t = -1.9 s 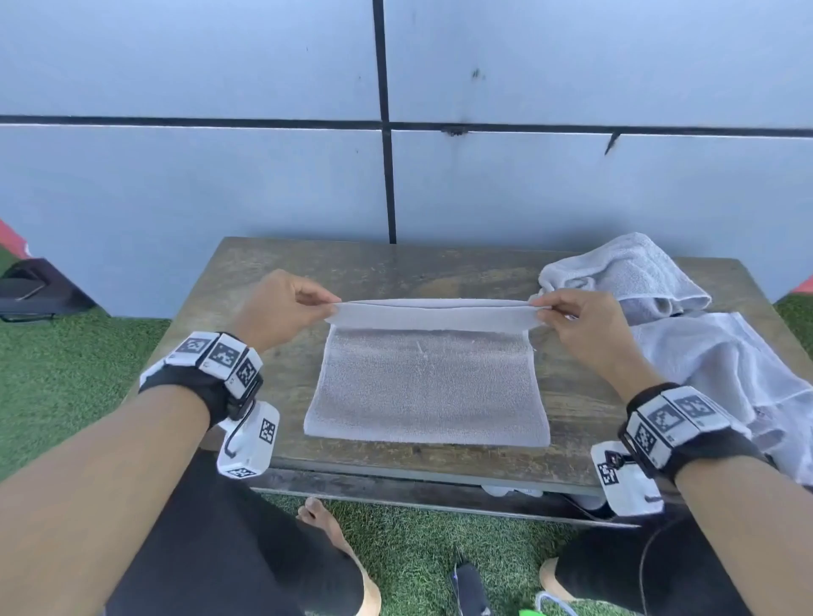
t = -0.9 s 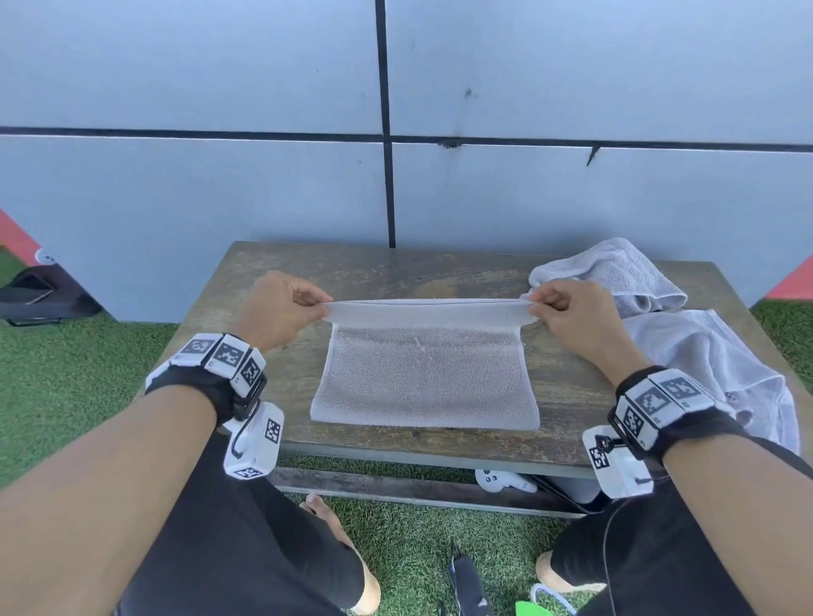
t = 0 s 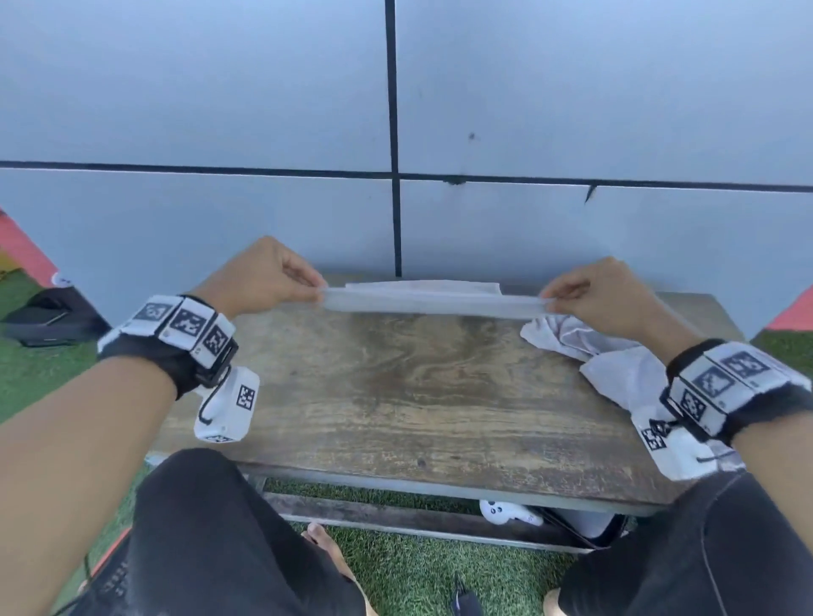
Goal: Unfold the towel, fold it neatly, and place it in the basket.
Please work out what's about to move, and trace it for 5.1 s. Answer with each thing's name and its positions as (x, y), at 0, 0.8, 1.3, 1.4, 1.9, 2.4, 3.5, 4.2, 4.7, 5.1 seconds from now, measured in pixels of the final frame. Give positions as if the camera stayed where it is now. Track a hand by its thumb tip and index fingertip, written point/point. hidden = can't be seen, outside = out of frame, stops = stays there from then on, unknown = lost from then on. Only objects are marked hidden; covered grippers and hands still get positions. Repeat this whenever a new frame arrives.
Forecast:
light grey towel with checkered stripe: (429, 298) (420, 386) (421, 387) (422, 387) (421, 402) (419, 392) (434, 358) stops
left hand: (322, 296)/(323, 289) (329, 341)/(330, 345) (331, 343)/(333, 347) (334, 344)/(332, 344) (333, 360)/(325, 372) (326, 346)/(320, 356) (339, 372)/(326, 380) (411, 347)/(414, 330) (431, 359)/(430, 331) (419, 358)/(413, 330)
right hand: (550, 307)/(543, 300) (510, 341)/(503, 344) (505, 342)/(493, 346) (504, 341)/(495, 345) (511, 367)/(504, 368) (515, 344)/(509, 346) (530, 369)/(549, 387) (468, 347)/(479, 328) (438, 357)/(440, 332) (448, 358)/(462, 330)

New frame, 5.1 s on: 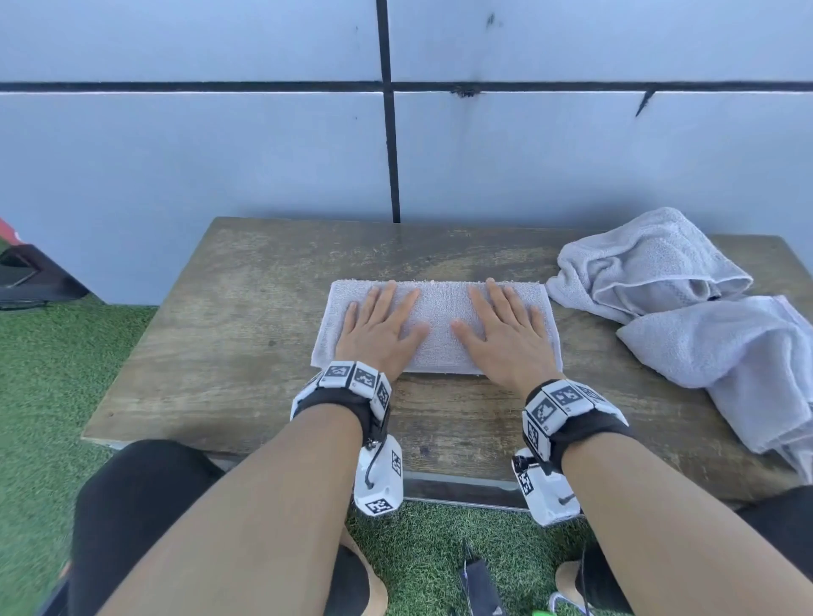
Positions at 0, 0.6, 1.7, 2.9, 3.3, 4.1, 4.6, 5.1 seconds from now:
light grey towel with checkered stripe: (438, 326) (438, 326) (454, 364) (463, 330) (443, 358) (437, 333) stops
left hand: (421, 322)/(414, 287) (381, 323)/(374, 291) (369, 395)/(397, 362) (432, 315)/(437, 320) (387, 327)/(390, 364) (395, 297)/(379, 320) (395, 294)/(381, 315) (396, 294)/(377, 306)
right hand: (457, 321)/(473, 286) (476, 320)/(497, 287) (513, 362)/(500, 344) (495, 433)/(482, 372) (479, 371)/(506, 389) (473, 309)/(488, 332) (480, 301)/(487, 315) (477, 300)/(492, 310)

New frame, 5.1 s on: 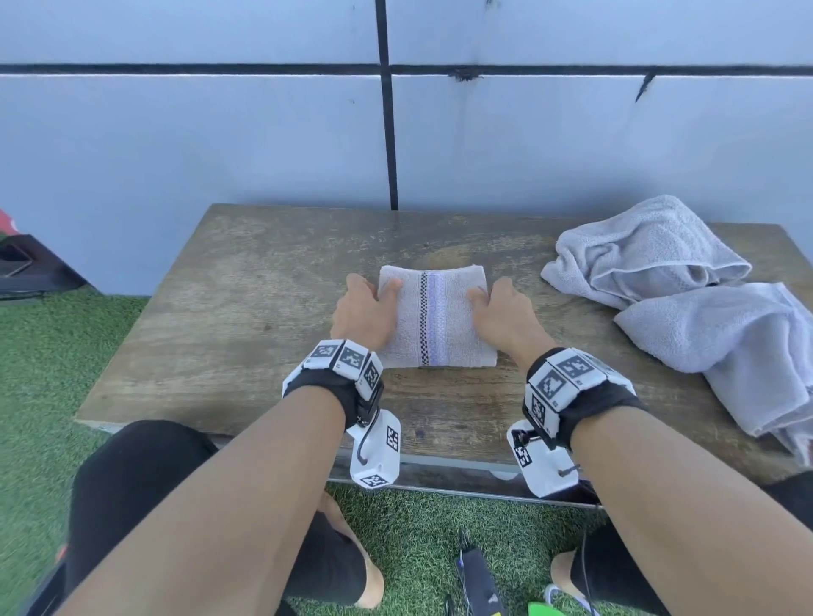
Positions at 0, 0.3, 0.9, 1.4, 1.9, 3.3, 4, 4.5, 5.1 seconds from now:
light grey towel with checkered stripe: (434, 318) (436, 316) (408, 305) (390, 313) (395, 318) (397, 324) (399, 337) (401, 342) (378, 323)
left hand: (392, 279)/(373, 291) (396, 306)/(389, 279) (448, 350)/(429, 301) (443, 338)/(444, 313) (458, 350)/(459, 314) (380, 314)/(373, 281) (374, 328)/(326, 300) (383, 338)/(343, 327) (371, 317)/(373, 308)
right hand: (474, 285)/(489, 296) (485, 311)/(474, 292) (499, 344)/(479, 308) (486, 366)/(451, 359) (483, 310)/(468, 298) (414, 313)/(418, 279) (432, 328)/(459, 289) (427, 331)/(452, 306) (408, 319)/(402, 299)

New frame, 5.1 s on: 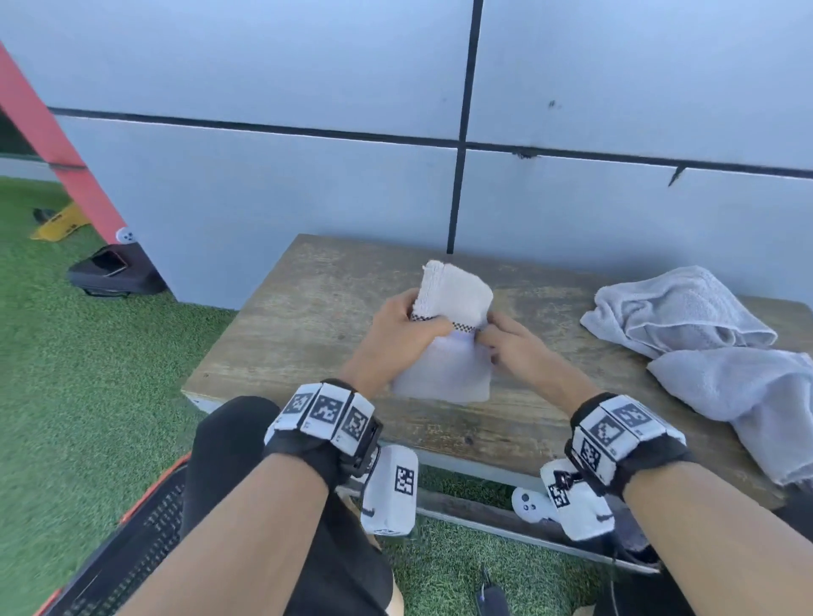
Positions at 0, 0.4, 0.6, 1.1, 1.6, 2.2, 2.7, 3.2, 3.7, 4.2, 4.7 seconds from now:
light grey towel with checkered stripe: (448, 334) (122, 347) outside outside outside outside outside outside outside outside hidden
left hand: (446, 327)/(450, 319) (63, 363)/(59, 349) outside outside outside outside outside outside outside/(6, 510) (235, 263)/(239, 263) (551, 374)/(537, 366)
right hand: (471, 335)/(463, 321) (152, 318)/(172, 267) outside/(13, 366) (127, 607)/(142, 541) outside/(141, 607) outside outside/(163, 609) (163, 610)/(161, 599) outside (244, 224)/(243, 235) (603, 357)/(601, 361)

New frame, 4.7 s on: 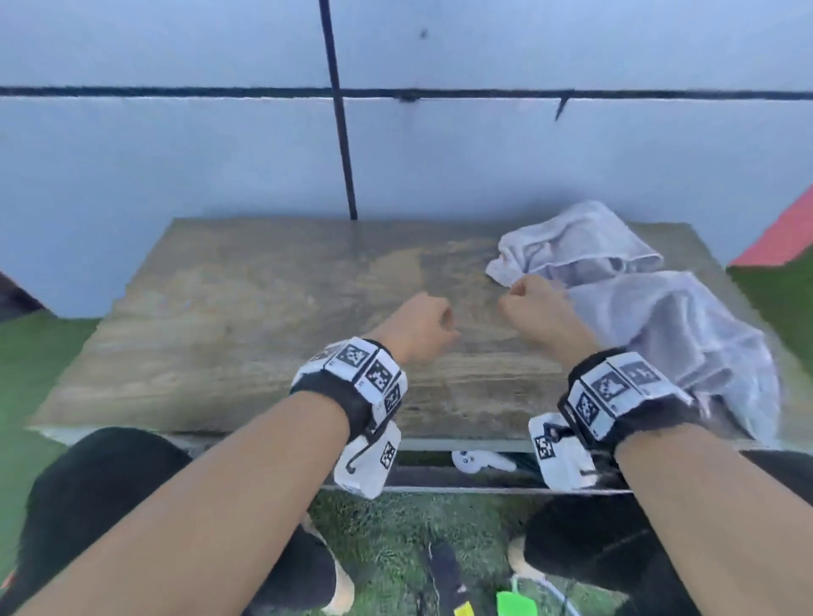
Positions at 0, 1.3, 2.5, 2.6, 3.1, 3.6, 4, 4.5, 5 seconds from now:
light grey towel with checkered stripe: (578, 246) (387, 235) (353, 261) (333, 305) (347, 336) (400, 157) (422, 153) (417, 132) (427, 133)
left hand: (458, 333)/(447, 326) (320, 165)/(306, 154) (249, 226)/(264, 248) (272, 268)/(261, 300) (333, 333)/(313, 354) (402, 55)/(388, 88) (341, 95)/(334, 121) (344, 73)/(355, 83) (357, 67)/(364, 80)
right hand: (505, 307)/(505, 311) (481, 88)/(467, 90) (454, 183)/(444, 186) (448, 255)/(448, 264) (378, 333)/(390, 345) (435, 76)/(440, 105) (478, 96)/(479, 103) (506, 87)/(506, 92) (535, 84)/(532, 92)

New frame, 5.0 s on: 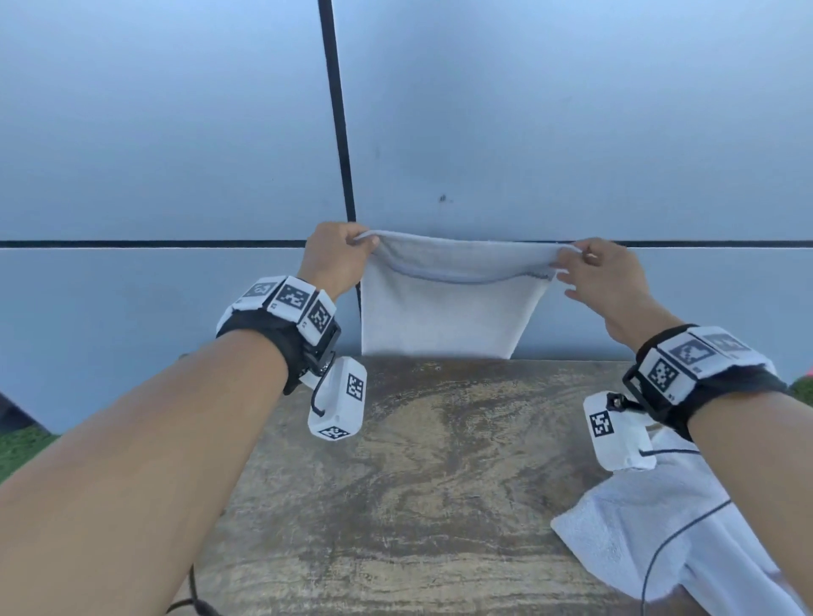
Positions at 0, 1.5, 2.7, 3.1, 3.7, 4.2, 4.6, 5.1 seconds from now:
light grey towel with checkered stripe: (447, 296) (422, 578) (422, 492) (420, 482) (410, 401) (399, 481) (404, 572) (407, 517)
left hand: (374, 235)/(381, 245) (269, 600)/(271, 610) (338, 379)/(339, 379) (331, 381)/(327, 380) (277, 293)/(274, 282) (260, 549)/(261, 525) (264, 592)/(262, 575) (298, 474)/(300, 469)
right hand: (560, 250)/(557, 257) (617, 606)/outside (488, 378)/(493, 378) (501, 366)/(498, 367) (545, 280)/(538, 279) (555, 488)/(557, 496) (529, 514)/(533, 510) (492, 439)/(488, 449)

